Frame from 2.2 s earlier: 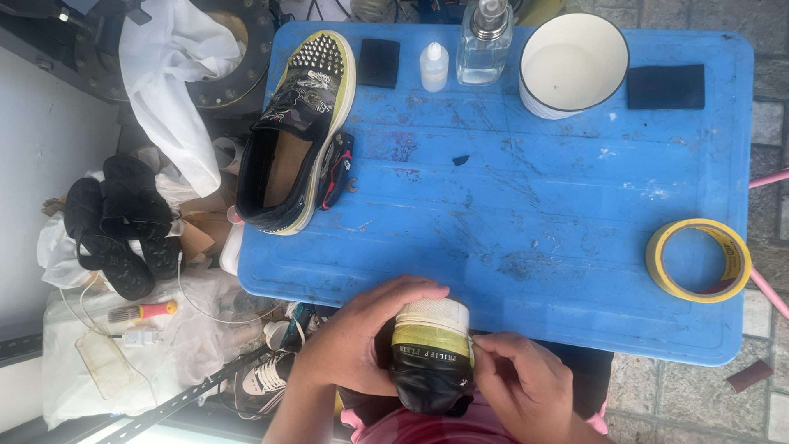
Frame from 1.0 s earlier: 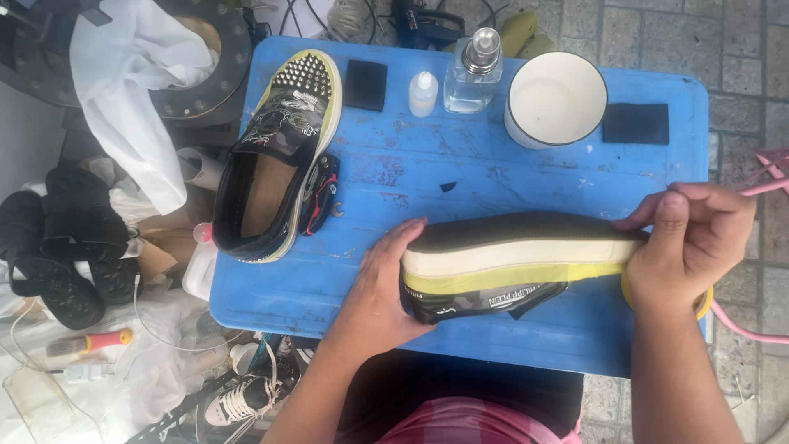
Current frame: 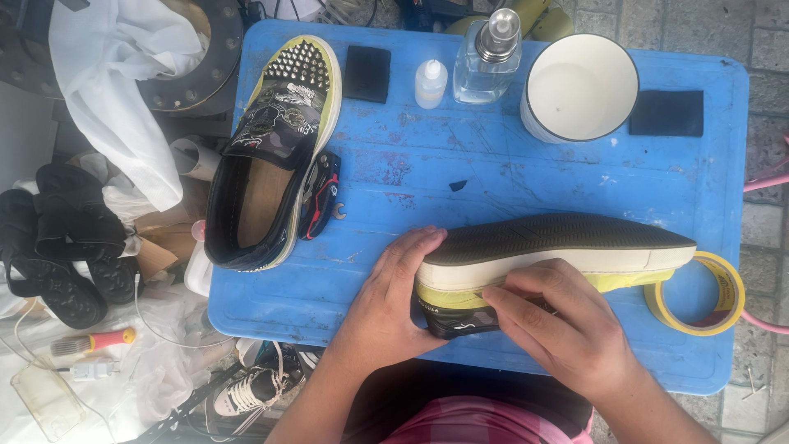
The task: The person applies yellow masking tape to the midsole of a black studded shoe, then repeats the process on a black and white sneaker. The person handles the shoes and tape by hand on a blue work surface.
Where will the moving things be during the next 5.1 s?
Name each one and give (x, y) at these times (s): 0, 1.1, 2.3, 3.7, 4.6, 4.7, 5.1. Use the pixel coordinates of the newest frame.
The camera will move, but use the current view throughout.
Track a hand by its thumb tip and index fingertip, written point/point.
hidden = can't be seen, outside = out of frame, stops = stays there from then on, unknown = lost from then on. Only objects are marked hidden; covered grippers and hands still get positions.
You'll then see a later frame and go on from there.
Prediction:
black studded slip-on shoe: (536, 265) (546, 267) (551, 265) (569, 267) (568, 258) stops
left hand: (460, 327)/(438, 232) (463, 332)/(446, 237) (464, 332)/(446, 235) (526, 295)/(529, 257) stops
right hand: (494, 312)/(494, 287) (524, 318)/(519, 286) (544, 310)/(538, 280) (571, 322)/(572, 289) (585, 308)/(595, 285) (591, 307)/(602, 284) (615, 305)/(627, 292)

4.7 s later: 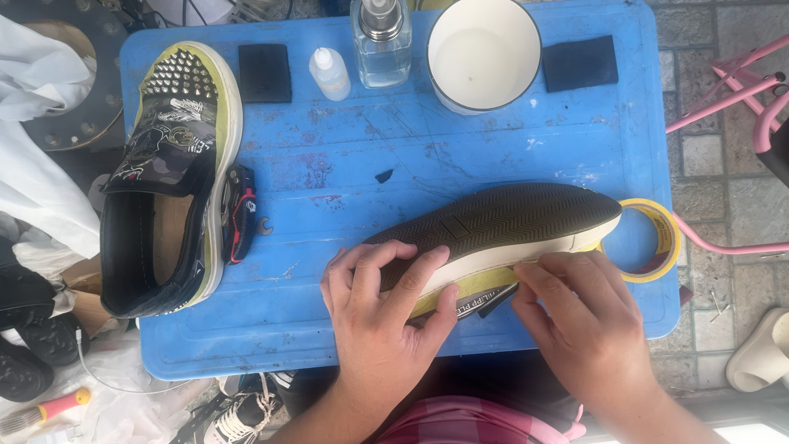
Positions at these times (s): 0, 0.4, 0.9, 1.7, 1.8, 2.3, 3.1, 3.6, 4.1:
left hand: (451, 287)/(443, 253) (449, 289)/(443, 253) (448, 288)/(443, 254) (445, 287)/(436, 252) (437, 281)/(445, 245) (502, 290)/(516, 201) (490, 295)/(502, 200) stops
right hand: (522, 289)/(524, 266) (545, 283)/(551, 269) (532, 287)/(534, 265) (579, 276)/(593, 266) (594, 268)/(607, 263) (575, 251)/(588, 238) (549, 254)/(550, 235) (551, 254)/(550, 236) (543, 253)/(550, 237)

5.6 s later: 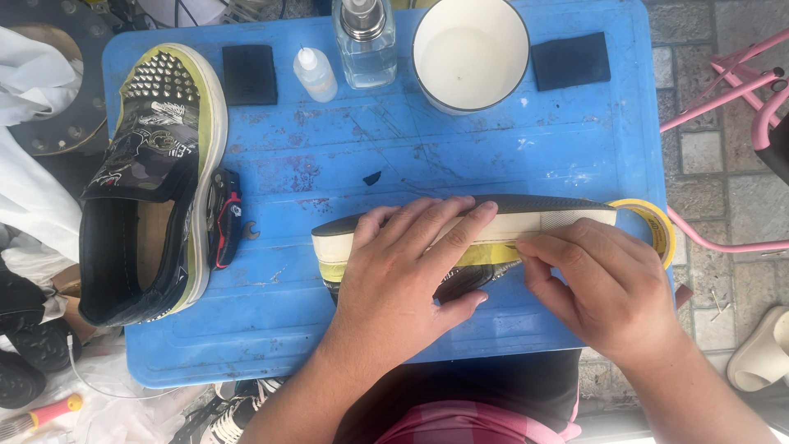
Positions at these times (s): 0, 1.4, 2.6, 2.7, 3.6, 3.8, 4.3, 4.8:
black studded slip-on shoe: (464, 244) (466, 244) (467, 248) (466, 247) (470, 248) (476, 246) (492, 246) (492, 244)
left hand: (482, 302)/(488, 202) (482, 305)/(492, 203) (482, 309)/(491, 206) (481, 308)/(490, 205) (484, 307)/(492, 207) (486, 307)/(495, 205) (490, 309)/(499, 201) (486, 317)/(495, 198)
right hand: (529, 253)/(531, 238) (545, 254)/(551, 241) (516, 264)/(520, 246) (519, 263)/(523, 246) (580, 262)/(594, 248) (582, 260)/(605, 256) (561, 276)/(580, 275) (533, 295)/(542, 293)

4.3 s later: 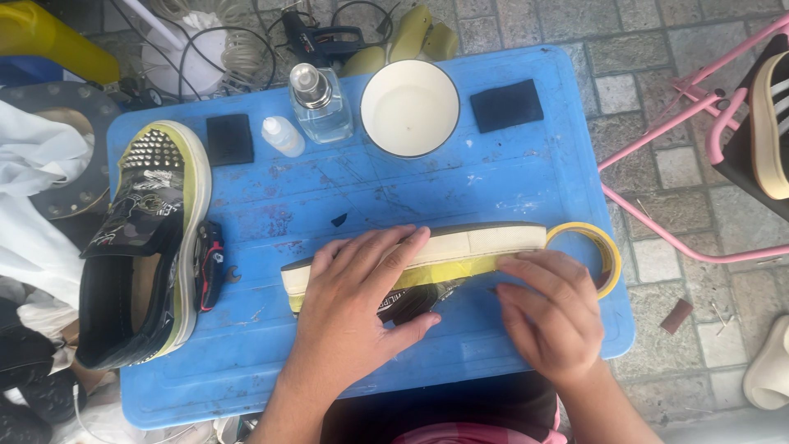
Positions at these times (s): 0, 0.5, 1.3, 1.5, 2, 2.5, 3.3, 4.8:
black studded slip-on shoe: (417, 266) (422, 263) (350, 341) (329, 349) (336, 336) (492, 244) (543, 163) (543, 163)
black studded slip-on shoe: (144, 241) (144, 241) (144, 241) (144, 241) (144, 241) (144, 241) (144, 241) (297, 316)
roll of yellow masking tape: (579, 260) (579, 260) (579, 260) (579, 260) (579, 260) (579, 279) (526, 359) (406, 345)
left hand: (434, 324)/(422, 227) (428, 331)/(417, 225) (288, 387)/(279, 311) (280, 388)/(258, 322) (295, 411)/(272, 306) (442, 300)/(418, 220) (526, 254)/(470, 192) (158, 434)/(156, 408)
right hand: (499, 289)/(508, 286) (480, 309)/(483, 306) (522, 291)/(531, 281) (492, 278)/(497, 277) (513, 273)/(520, 270) (622, 267)/(623, 265) (531, 332)/(538, 323) (379, 294)/(373, 199)

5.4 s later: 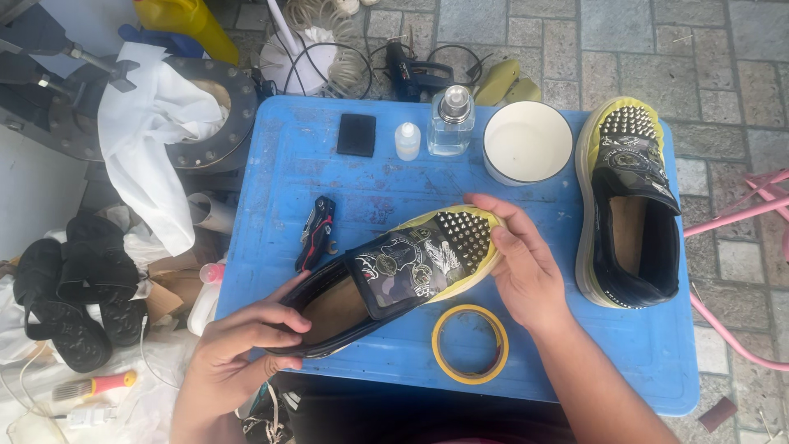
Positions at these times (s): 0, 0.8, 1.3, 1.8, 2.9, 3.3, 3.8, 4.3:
black studded slip-on shoe: (626, 203) (633, 204) outside hidden (733, 406) stops
black studded slip-on shoe: (388, 277) (458, 280) outside outside (745, 386) (698, 351) (732, 362) (732, 362)
roll of yellow masking tape: (470, 344) (470, 344) (470, 344) (470, 344) (470, 344) (470, 344) (489, 287) (552, 279)
left hand: (296, 365)/(292, 346) (378, 370)/(368, 350) (651, 403)/(633, 382) outside/(689, 433) outside/(695, 441) (350, 289)/(334, 260) (449, 319)/(459, 237) (508, 313)/(509, 236)
right hand: (501, 228)/(474, 201) (626, 293)/(657, 282) (784, 436)/outside (648, 425)/(639, 421) (622, 398)/(630, 372) (594, 363)/(602, 350) (657, 318)/(667, 319) (764, 252)/outside

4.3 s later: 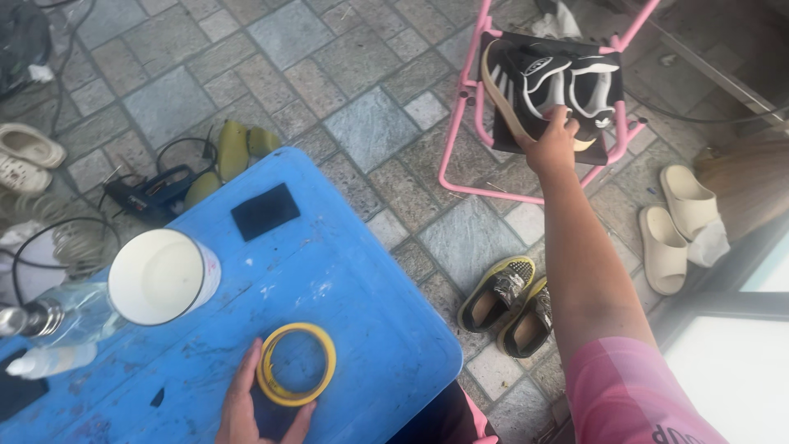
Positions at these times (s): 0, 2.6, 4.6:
black sneaker with white stripes: (528, 92) (231, 310) hidden
right hand: (518, 137)/(549, 109) (305, 264)/(294, 237) unknown

